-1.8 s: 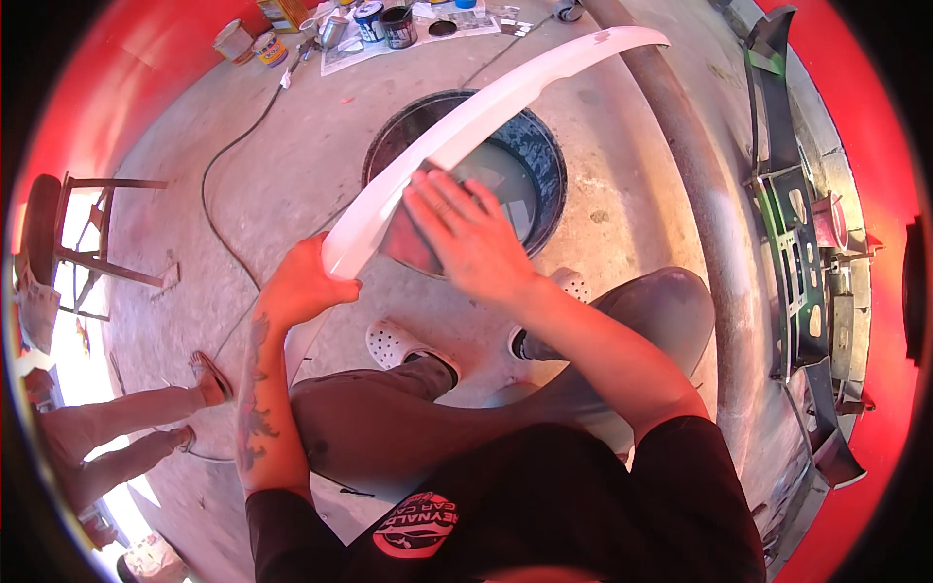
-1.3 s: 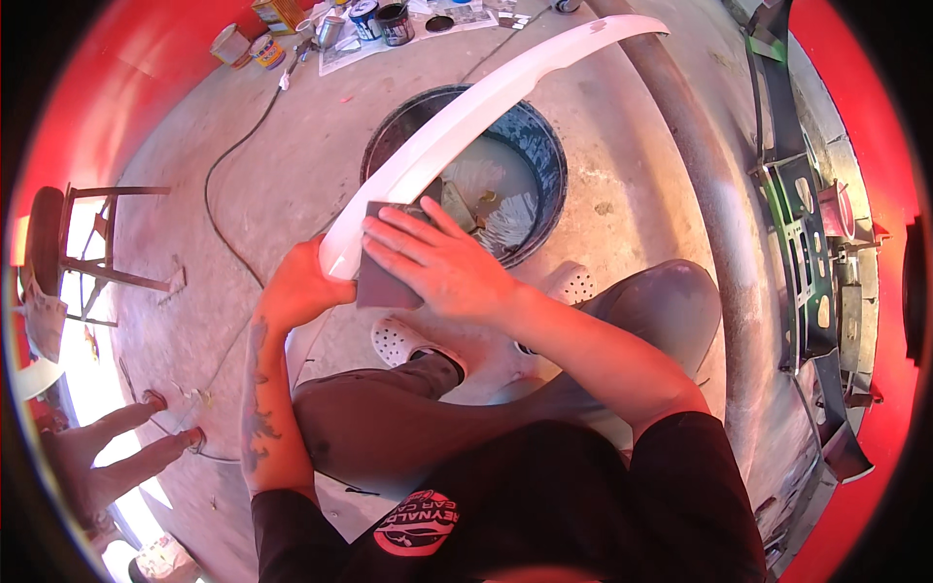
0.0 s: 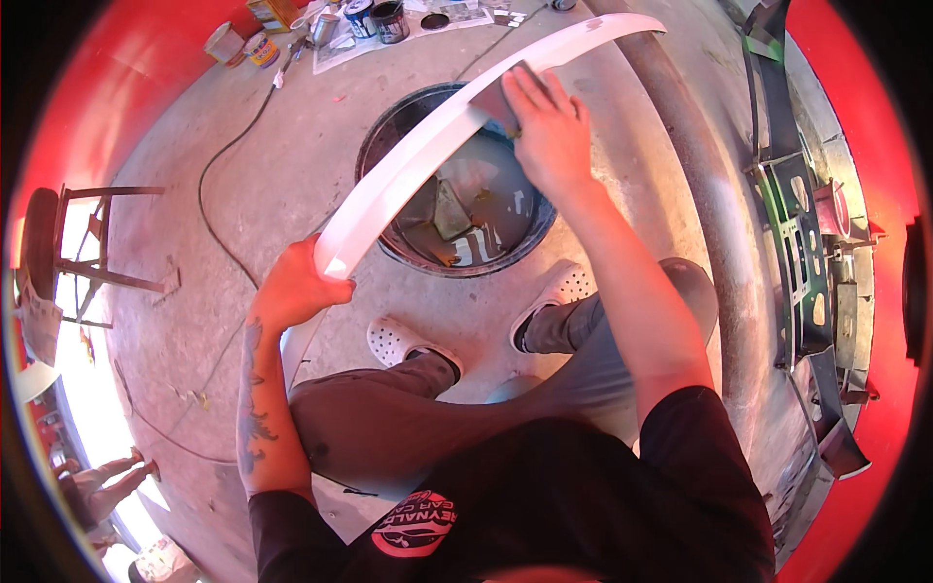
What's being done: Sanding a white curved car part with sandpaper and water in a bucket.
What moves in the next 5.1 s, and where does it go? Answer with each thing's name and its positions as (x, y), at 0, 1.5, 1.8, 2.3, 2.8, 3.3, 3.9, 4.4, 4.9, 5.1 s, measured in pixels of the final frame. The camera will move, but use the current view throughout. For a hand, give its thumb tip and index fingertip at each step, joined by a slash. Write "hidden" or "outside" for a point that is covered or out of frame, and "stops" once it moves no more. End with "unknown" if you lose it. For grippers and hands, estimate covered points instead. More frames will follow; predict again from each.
dark sandpaper sheet: (499, 99) (443, 177) (445, 177) (413, 199) (437, 153) (497, 103) (541, 60) (518, 95) (453, 155) (429, 177)
right hand: (523, 118)/(508, 77) (467, 196)/(444, 155) (471, 191)/(441, 151) (447, 202)/(412, 165) (459, 174)/(439, 132) (507, 115)/(490, 84) (565, 86)/(555, 47) (517, 128)/(510, 81) (468, 198)/(456, 134) (446, 214)/(455, 143)

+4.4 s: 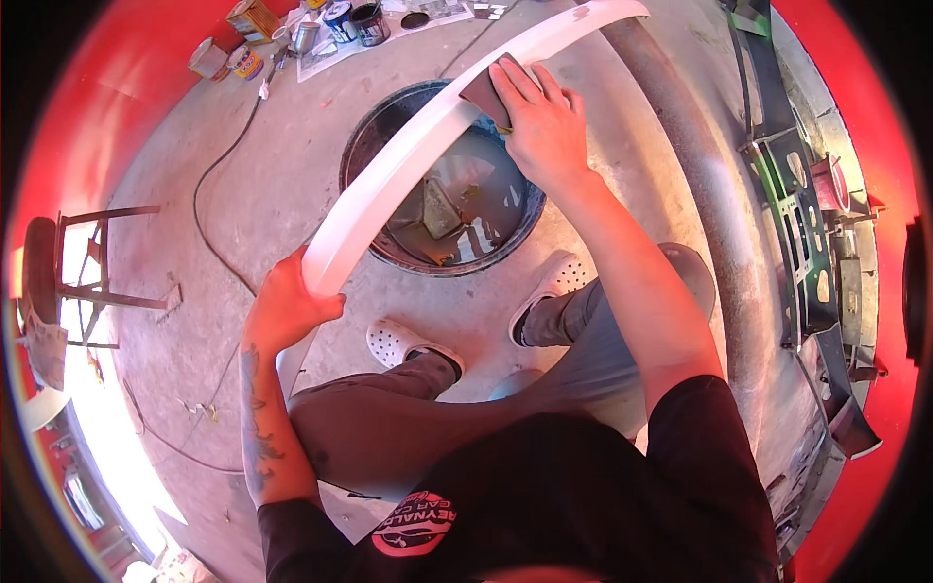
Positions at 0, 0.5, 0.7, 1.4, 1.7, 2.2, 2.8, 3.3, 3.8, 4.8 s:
white curved car part: (434, 125) (419, 119) (421, 118) (422, 114) (420, 119) (430, 116) (427, 119) (425, 122) (403, 150) (431, 125)
dark sandpaper sheet: (488, 92) (429, 158) (406, 182) (434, 133) (453, 105) (503, 67) (491, 67) (510, 50) (426, 129) (362, 246)
right hand: (490, 125)/(479, 79) (448, 200)/(428, 137) (427, 217)/(428, 146) (411, 158)/(457, 102) (435, 127)/(477, 81) (488, 78)/(516, 49) (485, 85)/(519, 51) (508, 68)/(529, 39) (459, 136)/(434, 89) (404, 226)/(367, 191)

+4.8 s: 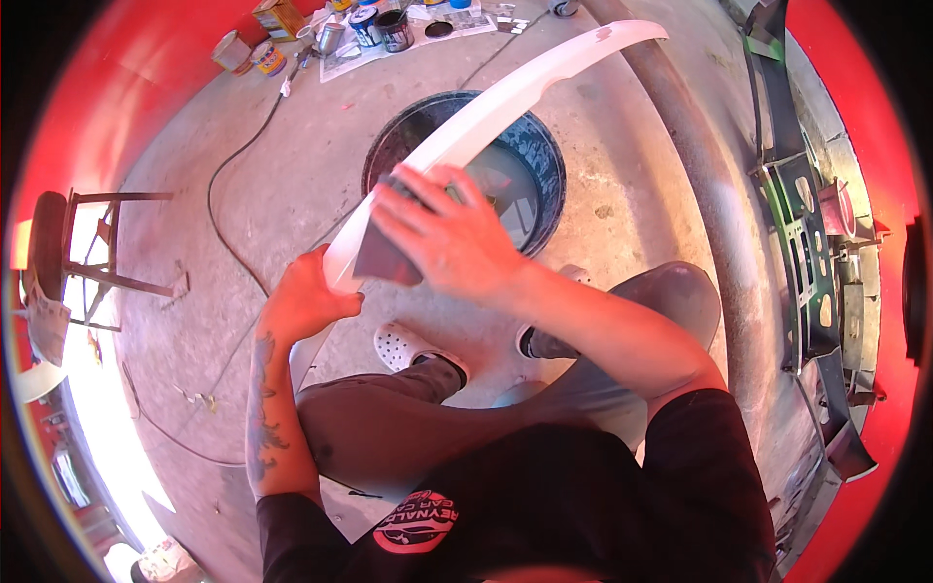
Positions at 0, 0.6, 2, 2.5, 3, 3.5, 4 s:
white curved car part: (459, 133) (457, 131) (456, 128) (449, 125) (450, 130) (445, 123) (473, 117)
dark sandpaper sheet: (385, 245) (389, 267) (418, 227) (465, 161) (369, 300) (432, 184) (407, 189)
right hand: (427, 229)/(394, 192) (431, 251)/(394, 212) (452, 221)/(428, 177) (498, 171)/(486, 118) (392, 299)/(359, 262) (451, 194)/(458, 130) (454, 189)/(423, 137)

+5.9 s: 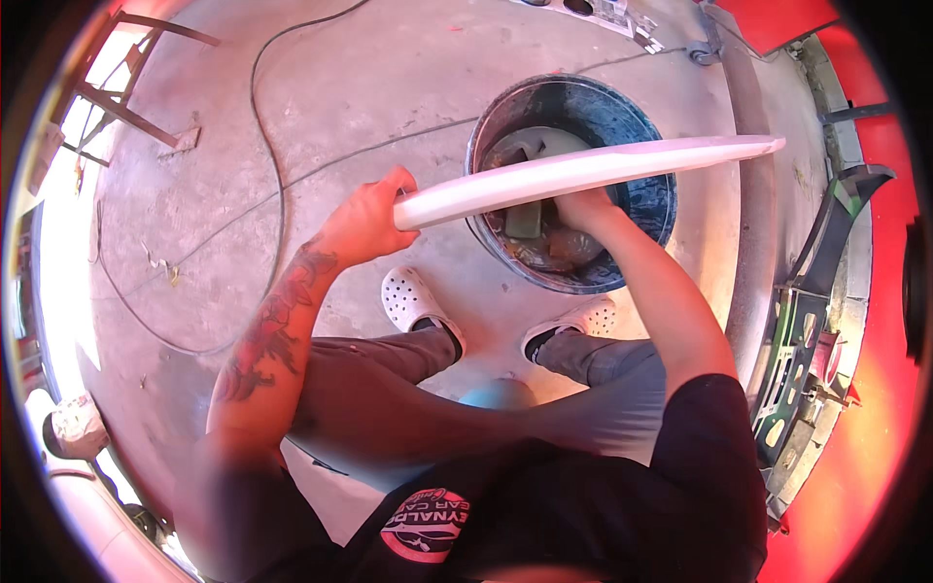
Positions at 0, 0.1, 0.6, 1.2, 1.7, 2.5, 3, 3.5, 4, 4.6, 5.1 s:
white curved car part: (583, 171) (586, 153) (564, 137) (617, 126) (614, 133) (619, 135) (631, 139) (615, 141) (599, 143) (599, 151) (619, 143)
dark sandpaper sheet: hidden (589, 211) (600, 131) (536, 150) (527, 159) (539, 139) (547, 147) (666, 115) (650, 119) (655, 126) (682, 122)
left hand: (418, 235)/(413, 194) (414, 221)/(410, 188) (436, 217)/(428, 166) (430, 232)/(427, 176) (434, 237)/(429, 181) (439, 238)/(435, 178) (440, 236)/(438, 178) (431, 239)/(430, 172) (431, 237)/(428, 172) (445, 239)/(441, 183) (439, 240)/(438, 180)
right hand: (561, 197)/(551, 170) (591, 219)/(581, 186) (586, 179)/(584, 102) (542, 227)/(505, 169) (537, 242)/(505, 183) (540, 210)/(532, 150) (523, 231)/(501, 177) (658, 176)/(650, 124) (640, 179)/(637, 127) (627, 186)/(635, 142) (653, 171)/(666, 120)

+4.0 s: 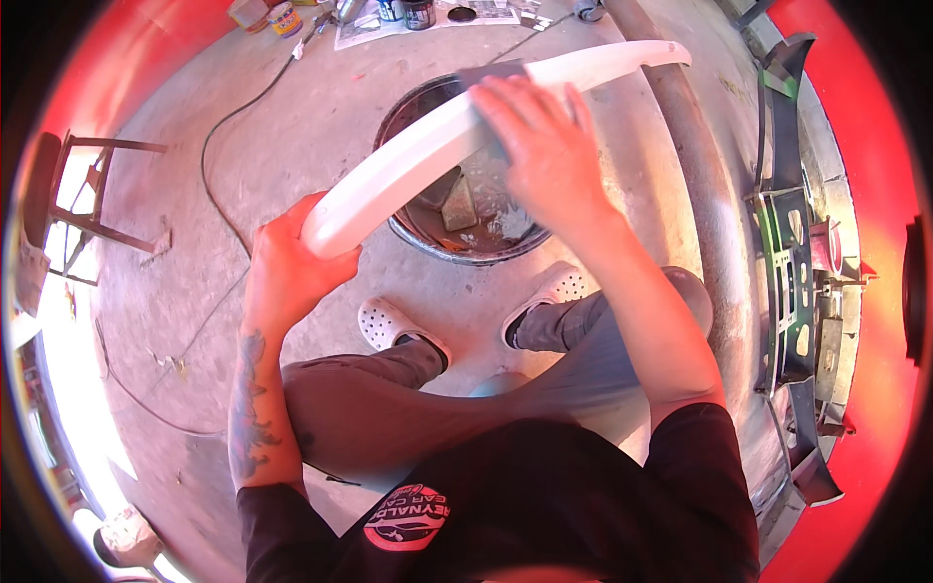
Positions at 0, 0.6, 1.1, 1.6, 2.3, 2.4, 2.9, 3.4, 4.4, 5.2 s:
white curved car part: (462, 122) (463, 128) (481, 115) (459, 117) (434, 129) (412, 156) (410, 159) (446, 123) (459, 98) (501, 82)
dark sandpaper sheet: (490, 82) (495, 85) (527, 71) (495, 87) (484, 122) (556, 112) (544, 115) (482, 101) (452, 131) (498, 102)
left hand: (350, 247)/(335, 199) (360, 245)/(348, 203) (357, 248)/(345, 203) (354, 246)/(344, 207) (346, 244)/(333, 210) (360, 240)/(348, 204) (360, 237)/(347, 200) (365, 243)/(351, 207) (351, 246)/(342, 218) (379, 240)/(370, 207)
right hand: (506, 135)/(482, 93) (493, 145)/(485, 106) (521, 124)/(513, 77) (491, 148)/(474, 107) (522, 144)/(480, 87) (559, 120)/(530, 64) (556, 120)/(534, 62) (500, 181)/(460, 122) (459, 194)/(439, 147) (497, 153)/(480, 111)

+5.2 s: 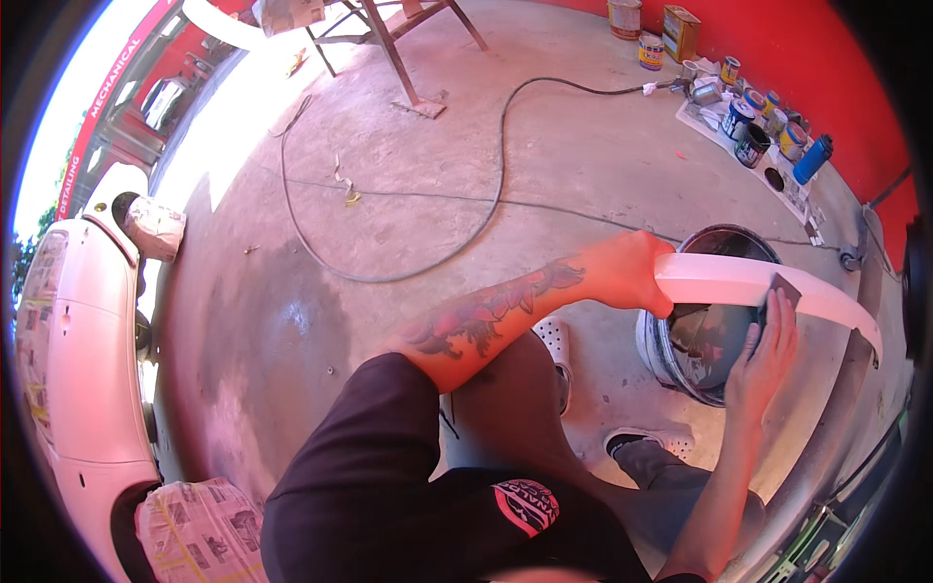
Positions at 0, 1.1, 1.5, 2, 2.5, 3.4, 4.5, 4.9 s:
white curved car part: (802, 290) (768, 281) stops
dark sandpaper sheet: (781, 293) (702, 280) (698, 278) (717, 277) (700, 271) (701, 279) (833, 311) (743, 282)
right hand: (753, 323)/(770, 288) (684, 330)/(686, 292) (673, 328)/(675, 286) (701, 327)/(706, 282) (677, 322)/(682, 280) (674, 331)/(681, 289) (819, 327)/(831, 302) (712, 326)/(723, 282)

